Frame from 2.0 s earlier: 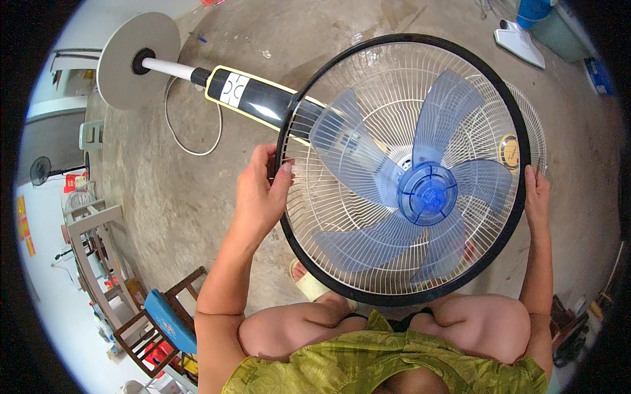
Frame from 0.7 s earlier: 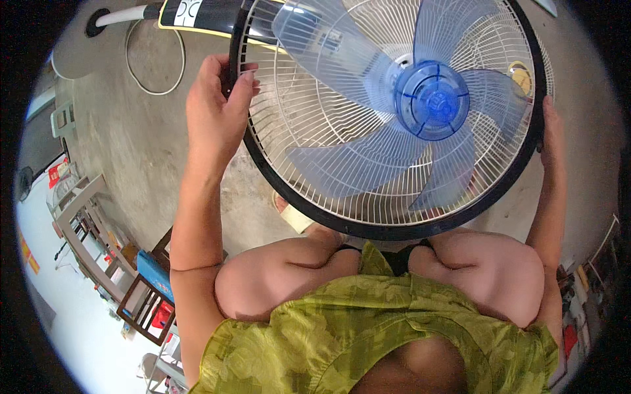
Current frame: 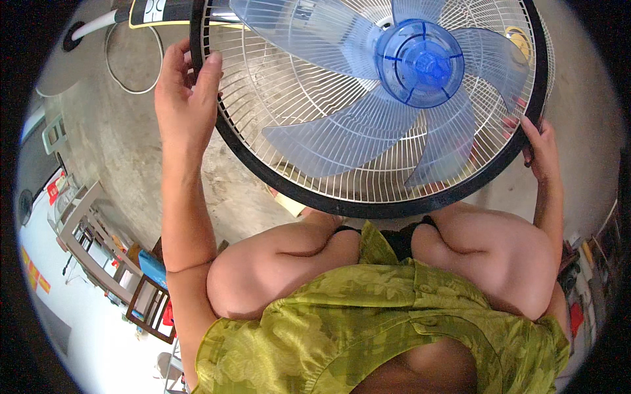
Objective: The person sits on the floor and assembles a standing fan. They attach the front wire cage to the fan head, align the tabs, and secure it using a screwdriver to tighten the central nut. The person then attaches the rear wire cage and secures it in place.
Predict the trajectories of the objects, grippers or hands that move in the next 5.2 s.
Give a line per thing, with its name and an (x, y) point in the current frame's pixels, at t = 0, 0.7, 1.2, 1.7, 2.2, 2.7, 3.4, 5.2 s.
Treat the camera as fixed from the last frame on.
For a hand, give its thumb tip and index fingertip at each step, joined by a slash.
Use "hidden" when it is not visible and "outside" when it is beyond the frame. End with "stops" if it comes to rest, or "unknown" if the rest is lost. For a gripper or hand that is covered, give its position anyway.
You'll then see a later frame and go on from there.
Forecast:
clear-handled screwdriver: hidden hidden hidden hidden hidden (502, 191) (503, 185) (385, 236)
left hand: (217, 59)/(202, 40) (229, 87)/(204, 46) (225, 100)/(209, 50) (238, 150)/(235, 109) (252, 166)/(252, 117) (272, 185)/(263, 109) (275, 167)/(260, 112) (292, 153)/(286, 112)
right hand: (523, 115)/(517, 102) (513, 157)/(502, 153) (499, 164)/(499, 161) (498, 165)/(494, 149) (498, 166)/(495, 149) (497, 169)/(494, 156) (495, 168)/(493, 148) (382, 200)/(383, 182)

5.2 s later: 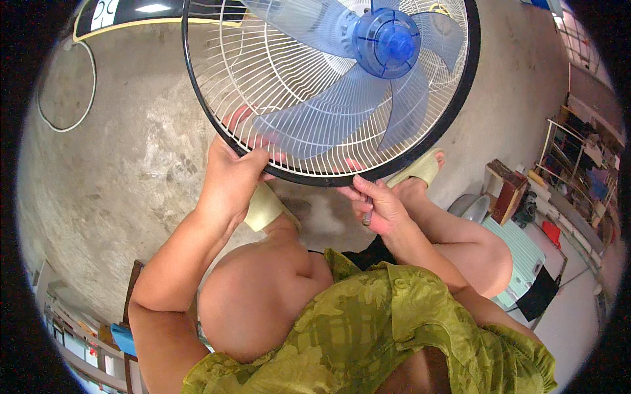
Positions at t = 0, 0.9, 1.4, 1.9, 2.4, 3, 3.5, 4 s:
clear-handled screwdriver: (368, 212) (367, 203) (370, 212) (426, 172) (425, 167) (431, 165) (456, 138) (457, 131)
left hand: (263, 148)/(245, 108) (289, 160)/(277, 130) (318, 173)/(327, 182) (319, 173)/(325, 179) (315, 175)/(328, 186) stops
right hand: (355, 178)/(348, 163) (352, 170)/(353, 165) (355, 170)/(351, 172) (429, 142)/(422, 139) (420, 141)/(422, 137) (427, 135)/(423, 133) (448, 115)/(449, 108) (451, 109)/(448, 102)

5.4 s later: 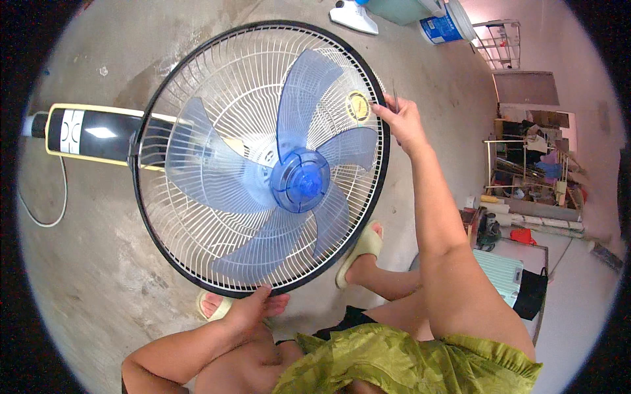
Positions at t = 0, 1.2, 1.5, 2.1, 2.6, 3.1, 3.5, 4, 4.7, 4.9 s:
wire fan cage with black rim: (266, 163) (267, 161) (265, 163) (263, 167) (261, 171) (263, 169) (257, 170) (254, 169) (258, 164) (253, 163)
clear-handled screwdriver: (396, 104) (344, 38) (333, 32) (303, 21) (292, 17) (298, 20) (292, 19) (292, 22) (278, 18) hidden
left hand: (265, 285)/(279, 293) (267, 285)/(279, 294) (268, 285)/(274, 290) (231, 275)/(189, 248) (189, 253)/(163, 219) (168, 186)/(159, 149) (171, 157)/(165, 107) (182, 158)/(161, 104) (164, 153)/(154, 118) (151, 155)/(142, 125)
right hand: (373, 109)/(373, 102) (333, 52)/(335, 41) (313, 43)/(322, 37) (292, 36)/(295, 22) (289, 32)/(293, 24) (292, 31)/(292, 24) (286, 30)/(287, 26) (287, 29)/(287, 27) (275, 27)/(277, 21) (261, 30)/(270, 29)

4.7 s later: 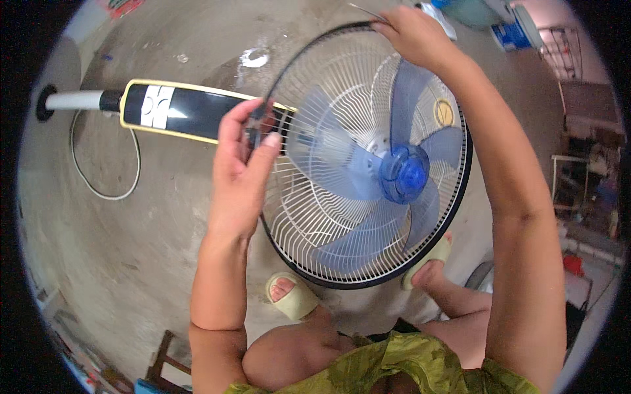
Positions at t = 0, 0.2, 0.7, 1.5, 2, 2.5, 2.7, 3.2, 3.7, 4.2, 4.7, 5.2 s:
wire fan cage with black rim: (367, 158) (360, 156) (362, 157) (362, 159) (361, 159) (368, 159) (365, 159) (362, 164) (355, 167) (350, 165) stops
clear-handled screwdriver: (378, 17) hidden hidden hidden hidden hidden hidden outside (296, 37) (296, 57) stops
left hand: (276, 136)/(262, 100) (260, 137)/(246, 106) (254, 142)/(243, 105) (234, 111)/(250, 103) (235, 110)/(244, 102) (252, 102)/(256, 104) (254, 113)/(253, 106) (278, 120)/(273, 111) (287, 120)/(275, 112) stops
right hand: (377, 25)/(375, 19) (363, 27)/(370, 27) (376, 26)/(367, 24) (379, 26)/(370, 22) (376, 24)/(372, 24) (381, 28)/(380, 30) (370, 28)/(378, 31) (384, 11)/outside (329, 26)/(299, 31) (315, 33)/(307, 31) (310, 33)/(303, 32) (282, 13)/(305, 24)

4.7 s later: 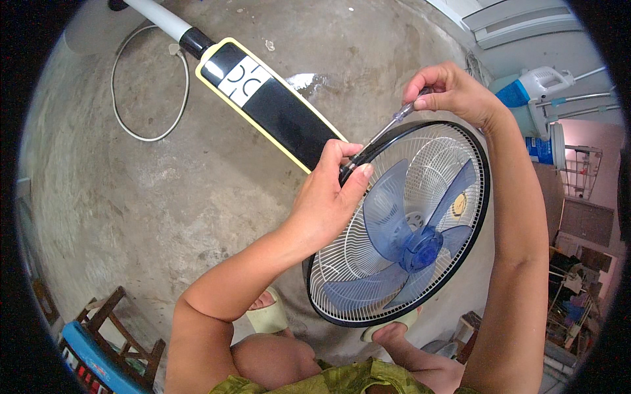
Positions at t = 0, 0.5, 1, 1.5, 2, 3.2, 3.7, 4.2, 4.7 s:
right hand: (416, 108)/(409, 102) (409, 82)/(415, 98) (415, 96)/(419, 103) (411, 70)/(421, 98) (413, 85)/(435, 109) (418, 71)/(417, 91) (411, 70)/(424, 99) (403, 72)/(427, 103) (414, 70)/(403, 84)

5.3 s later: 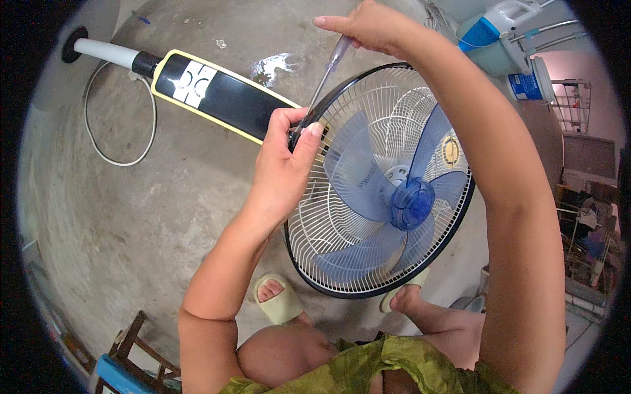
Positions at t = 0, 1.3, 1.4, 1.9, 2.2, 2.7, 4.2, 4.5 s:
wire fan cage with black rim: (386, 183) (366, 180) (367, 181) (364, 182) (363, 184) (366, 182) (363, 177) (363, 177)
clear-handled screwdriver: (327, 71) hidden hidden hidden hidden hidden (457, 224) (448, 227)
left hand: (317, 127)/(309, 119) (254, 201)/(249, 177) (254, 200)/(247, 175) (271, 234)/(264, 209) (278, 236)/(270, 206) (287, 211)/(256, 186) (258, 195)/(233, 157) (452, 126)/(460, 105)
right hand: (321, 27)/(353, 38) (465, 190)/(458, 184) (465, 189)/(458, 182) (462, 192)/(458, 183) (461, 190)/(458, 179) (462, 192)/(458, 183) (465, 194)/(460, 200) (451, 194)/(447, 199)

